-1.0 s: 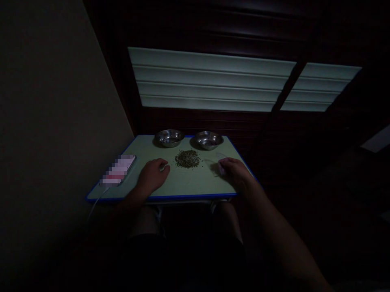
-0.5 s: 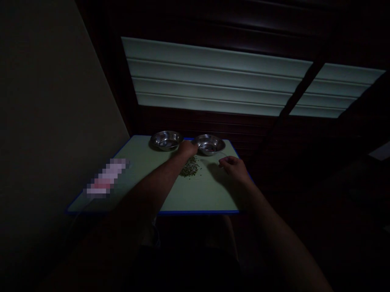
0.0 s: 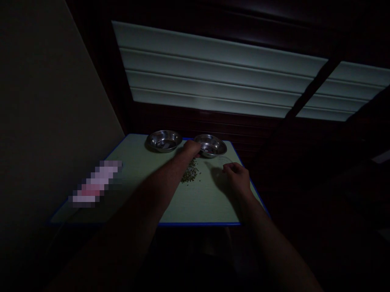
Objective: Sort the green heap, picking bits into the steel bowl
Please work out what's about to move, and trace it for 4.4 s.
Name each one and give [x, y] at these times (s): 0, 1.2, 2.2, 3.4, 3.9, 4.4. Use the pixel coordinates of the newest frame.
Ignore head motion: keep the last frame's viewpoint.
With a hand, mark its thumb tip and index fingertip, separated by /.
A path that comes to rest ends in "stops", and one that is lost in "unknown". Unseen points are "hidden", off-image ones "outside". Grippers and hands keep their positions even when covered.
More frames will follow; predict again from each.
steel bowl: [211, 146] [127, 209] [133, 197] [144, 265] [174, 291] [173, 257]
small clear plastic scraper: [224, 164] [205, 173] [205, 182] [199, 182] [199, 183] [197, 187]
left hand: [200, 146]/[199, 147] [113, 220]/[113, 204] [116, 201]/[126, 185] [109, 264]/[111, 249] outside/[163, 268] [156, 250]/[159, 247]
right hand: [223, 165]/[223, 169] [212, 178]/[209, 176] [212, 186]/[209, 184] [204, 188]/[202, 187] [204, 188]/[202, 184] [203, 192]/[201, 189]

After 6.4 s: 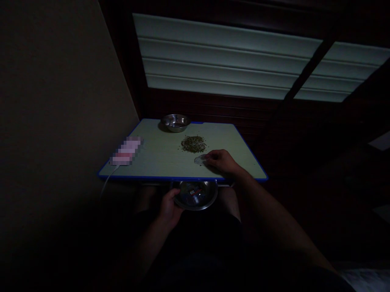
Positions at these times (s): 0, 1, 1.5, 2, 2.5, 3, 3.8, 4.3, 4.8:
small clear plastic scraper: [200, 160] [194, 170] [193, 171] [207, 149] [212, 148] stops
right hand: [206, 162]/[204, 159] [201, 170]/[200, 168] [201, 172]/[199, 171] [211, 151]/[211, 151] [216, 149]/[214, 149] [216, 148]/[214, 148] [216, 148]/[214, 148] [217, 146]/[217, 148] [218, 145]/[217, 148]

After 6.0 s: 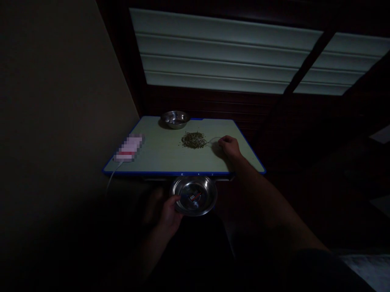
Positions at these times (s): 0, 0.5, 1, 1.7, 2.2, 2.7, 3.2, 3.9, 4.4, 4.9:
left hand: [181, 196]/[183, 192] [180, 193]/[182, 192] [177, 191]/[180, 188] [184, 190]/[187, 189] [176, 184]/[179, 182] [182, 185]/[186, 186] [182, 183]/[185, 183] [181, 180]/[186, 180] stops
right hand: [219, 142]/[220, 143] [219, 142]/[220, 143] [217, 143]/[216, 144] [217, 144]/[215, 145] [217, 143]/[215, 145] [215, 145]/[214, 146] [216, 144]/[213, 144] stops

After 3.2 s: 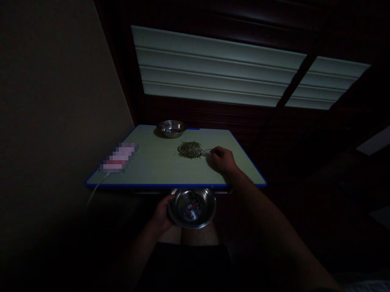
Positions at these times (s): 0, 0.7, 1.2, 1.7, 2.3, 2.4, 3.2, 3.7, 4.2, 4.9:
small clear plastic scraper: [206, 152] [205, 154] [205, 154] [205, 154] [203, 154] [203, 154] [202, 157] stops
left hand: [176, 196]/[179, 197] [176, 193]/[181, 193] [176, 193]/[181, 193] [176, 192]/[182, 192] [176, 192]/[182, 193] [176, 192]/[182, 193] [176, 192]/[182, 193] [177, 191]/[184, 192] stops

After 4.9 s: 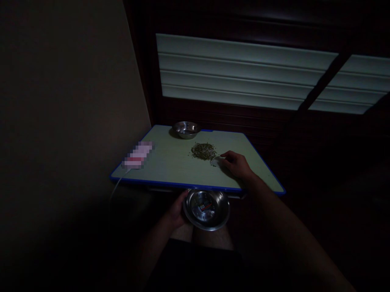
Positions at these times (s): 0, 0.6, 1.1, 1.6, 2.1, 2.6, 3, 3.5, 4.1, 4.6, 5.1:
small clear plastic scraper: [216, 161] [212, 165] [208, 173] [206, 179] [206, 176] [223, 150] [223, 152] stops
right hand: [221, 161]/[221, 158] [219, 165]/[217, 162] [214, 173]/[213, 169] [212, 179]/[213, 176] [213, 176]/[212, 171] [230, 153]/[228, 152] [230, 155]/[227, 154] stops

